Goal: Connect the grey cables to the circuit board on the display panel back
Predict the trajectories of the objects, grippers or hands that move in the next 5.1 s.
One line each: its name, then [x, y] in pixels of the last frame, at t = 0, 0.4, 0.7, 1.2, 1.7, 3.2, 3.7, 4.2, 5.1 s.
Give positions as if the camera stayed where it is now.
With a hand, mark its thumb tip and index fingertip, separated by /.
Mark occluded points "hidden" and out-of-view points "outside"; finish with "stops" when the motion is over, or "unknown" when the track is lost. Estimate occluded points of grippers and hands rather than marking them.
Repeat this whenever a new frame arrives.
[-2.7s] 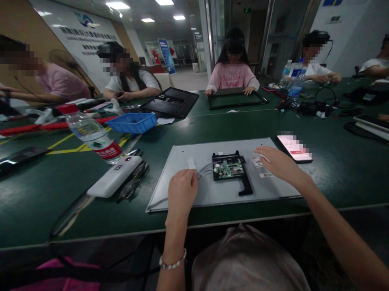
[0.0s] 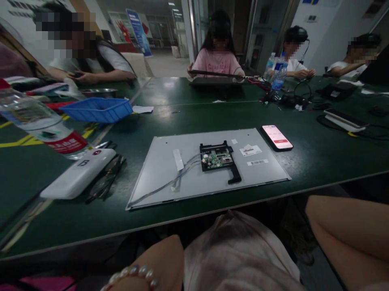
small white tape piece: [235, 141] [235, 141] [235, 141] [235, 141] [232, 142] [221, 138] [216, 144] [220, 144] [220, 144]

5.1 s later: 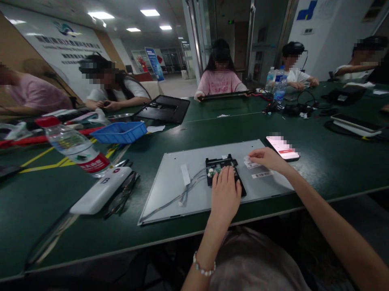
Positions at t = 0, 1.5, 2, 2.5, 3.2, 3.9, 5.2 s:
long white tape strip: [185, 174] [185, 174] [187, 175] [184, 174] [188, 181] [188, 182] [193, 188]
small white tape piece: [247, 159] [242, 170] [242, 172] stops
left hand: [238, 182]/[236, 168] [241, 186]/[240, 167] [182, 184]/[184, 174] [187, 194]/[184, 182] [186, 194]/[181, 180] [189, 193]/[194, 186] [186, 185]/[187, 180]
right hand: [250, 160]/[246, 160] [244, 169]/[240, 170] [212, 178]/[209, 176] [192, 179]/[192, 182] [194, 180]/[194, 183] [200, 194]/[199, 195] [225, 193]/[219, 188]

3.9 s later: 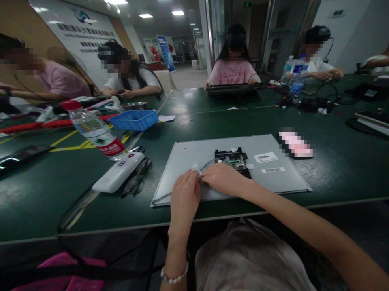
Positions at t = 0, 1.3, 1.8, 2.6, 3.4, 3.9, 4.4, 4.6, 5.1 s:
long white tape strip: [197, 170] [202, 175] [196, 167] [188, 159] [191, 162] stops
small white tape piece: [234, 150] [234, 150] [234, 150] [234, 150] [235, 149] [250, 145] stops
small white tape piece: [250, 166] [250, 166] [249, 165] [249, 162] [254, 159] [257, 157] [257, 157] [257, 157] hidden
left hand: [197, 181]/[202, 174] [195, 172]/[196, 168] [201, 181]/[206, 177] [210, 168]/[213, 164] [237, 178]/[236, 165] [237, 179]/[237, 165] [212, 137]/[215, 129] [221, 161]/[223, 138] [220, 174]/[224, 145]
right hand: [207, 182]/[206, 183] [233, 183]/[227, 177] [251, 168]/[247, 167] [254, 166]/[248, 162] [237, 151]/[233, 149] [249, 144]/[246, 145] [253, 143]/[249, 143] [249, 147]/[247, 142] [252, 147]/[250, 149]

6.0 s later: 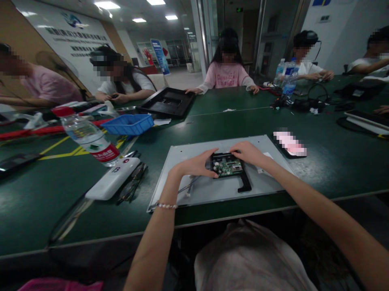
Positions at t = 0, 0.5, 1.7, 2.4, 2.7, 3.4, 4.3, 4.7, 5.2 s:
small white tape piece: hidden hidden [253, 159] [245, 163] [244, 165] stops
left hand: [217, 177]/[218, 149] [217, 177]/[218, 148] [237, 179]/[242, 166] [249, 175]/[246, 169] [247, 176]/[246, 168] [247, 176]/[246, 167] [247, 176]/[247, 167] [200, 170]/[201, 162] [190, 168]/[193, 167]
right hand: [232, 153]/[228, 154] [232, 152]/[229, 152] [257, 159]/[255, 159] [248, 164]/[245, 164] [249, 167]/[243, 167] [249, 169]/[242, 166] [251, 167]/[245, 168] [253, 163]/[248, 164] [255, 163]/[250, 163]

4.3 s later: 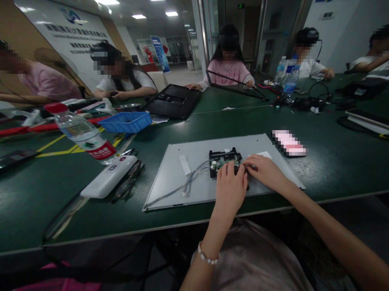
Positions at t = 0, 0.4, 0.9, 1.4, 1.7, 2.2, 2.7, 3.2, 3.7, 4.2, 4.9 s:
long white tape strip: [185, 165] [184, 163] [182, 160] [186, 174] [189, 177] [187, 174] [187, 173] [188, 174] [191, 177] [189, 176] [177, 164]
grey cables: [189, 180] [189, 180] [189, 180] [189, 180] [189, 180] [194, 174] [196, 174] [195, 175] [197, 175] [197, 173] [190, 175]
left hand: [245, 175]/[245, 166] [196, 169]/[198, 161] [186, 167]/[190, 166] [198, 181]/[203, 174] [183, 180]/[186, 169] [186, 183]/[188, 172] [192, 184]/[198, 176] [193, 181]/[194, 174] [194, 182]/[195, 172] [192, 180]/[194, 174] [183, 174]/[186, 174]
right hand: [249, 167]/[243, 168] [251, 163]/[246, 163] [253, 162]/[248, 162] [248, 163]/[242, 162] [216, 183]/[203, 178] [199, 184]/[196, 186] [200, 191]/[196, 190] [197, 212]/[193, 188] [204, 201]/[198, 194] [209, 199]/[198, 192] [219, 191]/[207, 188]

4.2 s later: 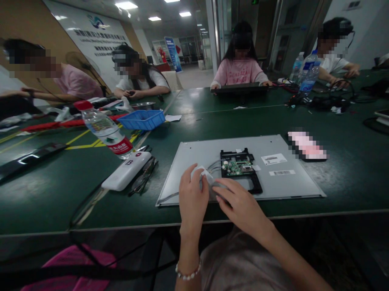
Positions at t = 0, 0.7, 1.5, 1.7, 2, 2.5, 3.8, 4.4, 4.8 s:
long white tape strip: [205, 174] [194, 161] [190, 159] stops
small white tape piece: [239, 150] [239, 150] [239, 150] [239, 150] [239, 150] [239, 150] [252, 146] stops
small white tape piece: [257, 167] [257, 167] [256, 167] [258, 169] [257, 167] [265, 158] stops
left hand: [204, 177]/[206, 171] [195, 171]/[198, 171] [196, 173]/[200, 170] [196, 172]/[200, 170] [197, 173]/[201, 170] [199, 174]/[203, 170] [222, 175]/[225, 166] [244, 181]/[243, 166] [243, 182]/[243, 167]
right hand: [221, 198]/[210, 190] [233, 190]/[220, 186] [262, 168]/[257, 166] [263, 166]/[260, 165] [260, 168]/[260, 170] [259, 152]/[259, 147] [255, 147]/[252, 146] [254, 147]/[253, 146] [253, 144]/[253, 147]

